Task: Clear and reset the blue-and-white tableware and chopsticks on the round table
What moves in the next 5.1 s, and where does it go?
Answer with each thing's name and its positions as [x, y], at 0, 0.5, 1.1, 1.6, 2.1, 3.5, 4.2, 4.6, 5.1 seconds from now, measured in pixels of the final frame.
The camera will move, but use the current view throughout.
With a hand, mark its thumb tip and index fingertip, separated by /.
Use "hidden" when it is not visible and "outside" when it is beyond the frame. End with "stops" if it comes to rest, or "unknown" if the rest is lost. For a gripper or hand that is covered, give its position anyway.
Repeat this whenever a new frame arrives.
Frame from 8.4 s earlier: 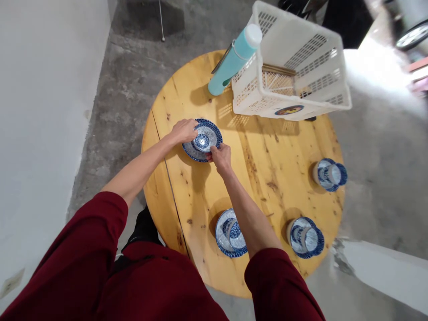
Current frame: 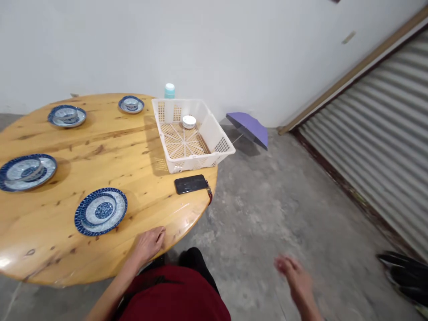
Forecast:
stack of small white dishes: [189, 121] [189, 121] [189, 121] [190, 124] [184, 127] [183, 127] [178, 113] [169, 186] outside
left hand: [162, 233]/[165, 233] [160, 218]/[162, 221] [157, 213]/[158, 221] [157, 213]/[160, 224] [156, 217]/[161, 227] [179, 127]/[178, 130] unknown
right hand: [279, 256]/[278, 256] [220, 128]/[220, 127] [193, 123]/[194, 122] [191, 128]/[193, 124] [186, 131]/[186, 127] [184, 134]/[183, 133] [180, 115]/[180, 116] [173, 182]/[170, 181] outside/[142, 308]

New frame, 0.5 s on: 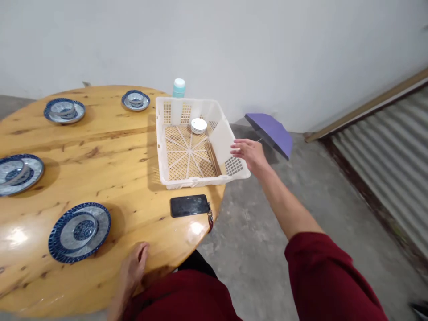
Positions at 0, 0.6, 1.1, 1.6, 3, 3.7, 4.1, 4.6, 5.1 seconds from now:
stack of small white dishes: [199, 126] [199, 126] [199, 128] [191, 132] [189, 133] [181, 122] [153, 228] outside outside
left hand: [145, 248]/[148, 249] [143, 240]/[145, 247] [143, 240]/[145, 255] [142, 244]/[146, 257] [185, 132]/[184, 136] unknown
right hand: [234, 146]/[234, 143] [203, 127]/[204, 127] [200, 133]/[202, 128] [193, 136]/[194, 131] [190, 139]/[190, 137] [184, 124]/[184, 124] [160, 220]/[159, 214] outside outside

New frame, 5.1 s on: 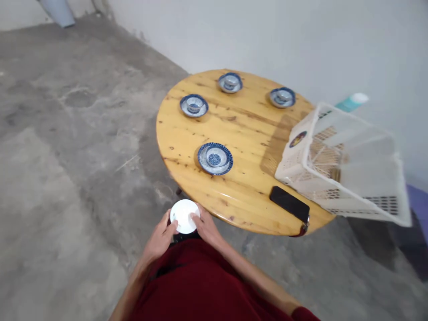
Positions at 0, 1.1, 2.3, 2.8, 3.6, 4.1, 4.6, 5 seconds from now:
stack of small white dishes: [185, 217] [210, 123] [241, 110] [242, 109] stops
small white dish: hidden hidden hidden hidden [242, 107] [243, 107] [265, 104] [260, 162]
left hand: [178, 219]/[178, 210] [205, 118]/[209, 123] [235, 109]/[237, 111] [239, 101]/[235, 106] [238, 102]/[236, 107] [236, 104]/[239, 105] [257, 104]/[261, 103] [228, 125]/[231, 129]
right hand: [193, 214]/[189, 207] [213, 128]/[216, 130] unknown

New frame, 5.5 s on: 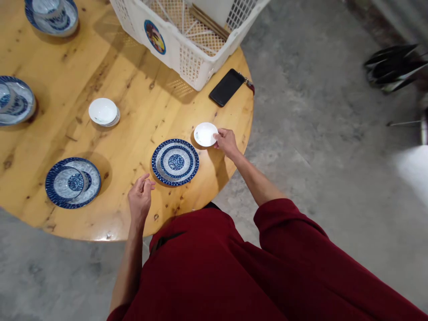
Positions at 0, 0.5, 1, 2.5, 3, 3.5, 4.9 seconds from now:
small white dish: hidden hidden hidden hidden [104, 119] [106, 119] [127, 188]
left hand: [149, 181]/[150, 175] [152, 180]/[153, 175] [134, 169]/[136, 166] [117, 161]/[120, 158] [96, 130]/[95, 128] [99, 129]/[96, 121] [126, 198]/[128, 199]
right hand: [214, 135]/[212, 137] [214, 135]/[212, 136] [214, 132]/[213, 132] [211, 113]/[208, 114] [131, 111]/[131, 111] [112, 117]/[116, 118] [136, 183]/[135, 181]

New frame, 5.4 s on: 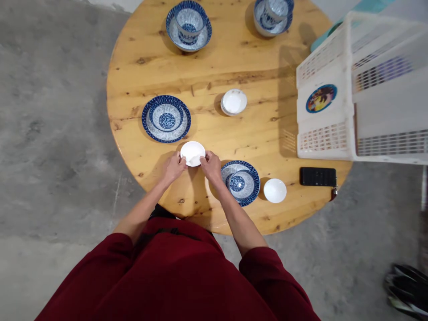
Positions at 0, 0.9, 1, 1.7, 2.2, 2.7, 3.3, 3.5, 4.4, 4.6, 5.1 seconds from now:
left hand: [185, 158]/[184, 161] [156, 189]/[159, 190] [154, 196]/[156, 197] [160, 252]/[160, 246] [150, 254]/[152, 246] [72, 246]/[82, 236] [51, 212]/[64, 207] [49, 196]/[61, 194] [43, 86]/[57, 94] [24, 53]/[41, 65] [45, 32]/[60, 48]
right hand: [201, 158]/[198, 156] [194, 211]/[191, 206] [198, 215]/[195, 210] [223, 260]/[219, 251] [215, 271]/[213, 263] [162, 253]/[164, 243] [118, 229]/[124, 220] [109, 203]/[114, 197] [96, 111]/[97, 112] [76, 95]/[79, 95] [75, 77]/[82, 81]

